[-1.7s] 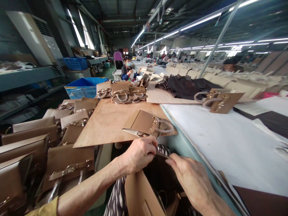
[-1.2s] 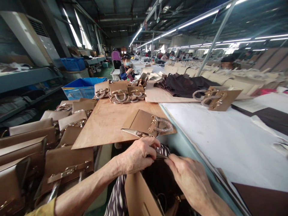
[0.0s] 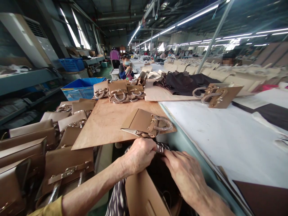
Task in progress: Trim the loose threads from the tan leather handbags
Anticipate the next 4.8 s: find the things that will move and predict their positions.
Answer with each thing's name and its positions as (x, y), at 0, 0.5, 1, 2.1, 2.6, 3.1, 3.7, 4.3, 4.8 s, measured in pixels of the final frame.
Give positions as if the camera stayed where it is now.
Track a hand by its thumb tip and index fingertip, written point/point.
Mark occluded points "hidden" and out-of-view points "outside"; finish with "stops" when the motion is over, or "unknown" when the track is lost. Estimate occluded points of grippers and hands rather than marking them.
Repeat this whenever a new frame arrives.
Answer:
left hand: (151, 152)/(154, 156) (151, 151)/(152, 155) (145, 158)/(154, 149) (150, 153)/(156, 157) (152, 154)/(153, 159) (151, 153)/(154, 157) (157, 156)/(158, 162) (131, 157)/(147, 150) (139, 164)/(149, 163)
right hand: (167, 157)/(163, 157) (163, 153)/(161, 158) (161, 152)/(161, 156) (160, 151)/(155, 158) (155, 151)/(155, 160) (173, 161)/(176, 170) (160, 164)/(157, 158) (162, 152)/(167, 160) (164, 159)/(168, 166)

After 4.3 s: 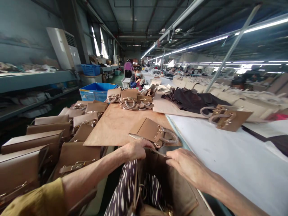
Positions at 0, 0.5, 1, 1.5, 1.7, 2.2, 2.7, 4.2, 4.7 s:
tan leather handbag: (166, 189) (161, 195) (160, 191) (159, 192) (160, 192) (161, 195) (161, 195) (167, 181) (168, 201)
left hand: (142, 159)/(156, 156) (148, 167)/(156, 169) (149, 161)/(151, 163) (149, 162)/(151, 167) (150, 163)/(152, 167) (150, 164)/(152, 165) (146, 166)/(150, 158) (145, 159)/(148, 156) (151, 170)/(153, 172)
right hand: (170, 160)/(173, 168) (170, 167)/(174, 175) (168, 165)/(174, 173) (163, 164)/(157, 160) (159, 162)/(156, 166) (157, 162)/(155, 164) (152, 159)/(150, 162) (176, 161)/(184, 165) (177, 178)/(186, 186)

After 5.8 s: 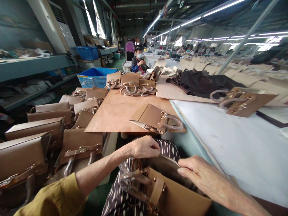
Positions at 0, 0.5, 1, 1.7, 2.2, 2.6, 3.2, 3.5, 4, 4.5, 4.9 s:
tan leather handbag: (171, 189) (171, 188) (171, 188) (168, 187) (168, 191) (169, 195) (169, 195) (170, 194) (168, 189) stops
left hand: (156, 154)/(156, 159) (156, 155)/(158, 159) (158, 154)/(159, 160) (160, 153)/(158, 158) (159, 157)/(159, 163) (159, 158)/(159, 166) (165, 164)/(165, 168) (159, 164)/(162, 166) (145, 155)/(148, 159) (145, 157)/(147, 164) (148, 157)/(148, 165)
right hand: (180, 169)/(192, 180) (180, 167)/(193, 177) (180, 168)/(193, 175) (173, 161)/(175, 165) (168, 158)/(178, 163) (168, 161)/(177, 168) (168, 163)/(171, 173) (170, 164)/(179, 171) (167, 160)/(178, 166) (168, 161)/(179, 166) (158, 159)/(161, 169)

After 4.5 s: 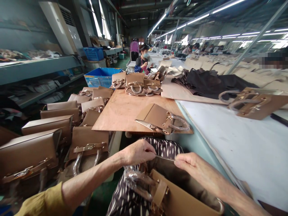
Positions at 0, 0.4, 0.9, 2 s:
tan leather handbag: (178, 191) (176, 191) (170, 188) (166, 205)
left hand: (152, 157)/(154, 163) (155, 156)/(154, 165) (149, 149)/(149, 161) (149, 173)/(149, 178)
right hand: (175, 161)/(187, 168) (165, 159)/(168, 170) (157, 156)/(166, 170) (153, 170)/(165, 180)

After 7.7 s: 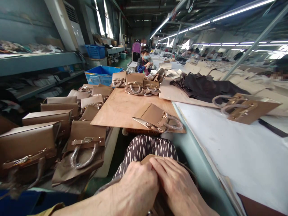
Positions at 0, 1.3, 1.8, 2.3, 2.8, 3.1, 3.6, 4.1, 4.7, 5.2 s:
tan leather handbag: (158, 186) (157, 161) (158, 176) (163, 169) (166, 172) (165, 172) (166, 172) (163, 171) (167, 170) (160, 172)
left hand: (161, 179)/(157, 183) (135, 160)/(141, 155) (138, 154)/(145, 155) (141, 148)/(150, 148) (151, 150)/(161, 145) (151, 149)/(159, 147) (160, 152)/(158, 156) (158, 149)/(157, 154) (158, 154)/(159, 162) (153, 146)/(151, 158)

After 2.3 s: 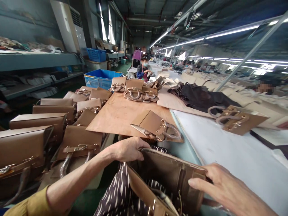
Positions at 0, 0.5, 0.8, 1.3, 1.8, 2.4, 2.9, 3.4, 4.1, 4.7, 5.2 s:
tan leather handbag: (164, 185) (168, 188) (166, 188) (167, 188) (164, 187) (168, 185) (161, 189) (162, 190) (164, 193) (167, 190) (165, 189)
left hand: (141, 160)/(150, 160) (152, 163)/(163, 158) (152, 161)/(160, 159) (161, 165)/(159, 169) (159, 162)/(158, 167) (160, 168)/(160, 177) (154, 158)/(152, 172) (153, 180)/(157, 173) (156, 186)/(163, 189) (158, 178)/(159, 181) (159, 188)/(164, 178)
right hand: (189, 180)/(201, 191) (186, 185)/(198, 199) (188, 186)/(197, 194) (186, 179)/(179, 170) (186, 171)/(175, 169) (183, 170)/(178, 166) (185, 177)/(184, 185) unknown

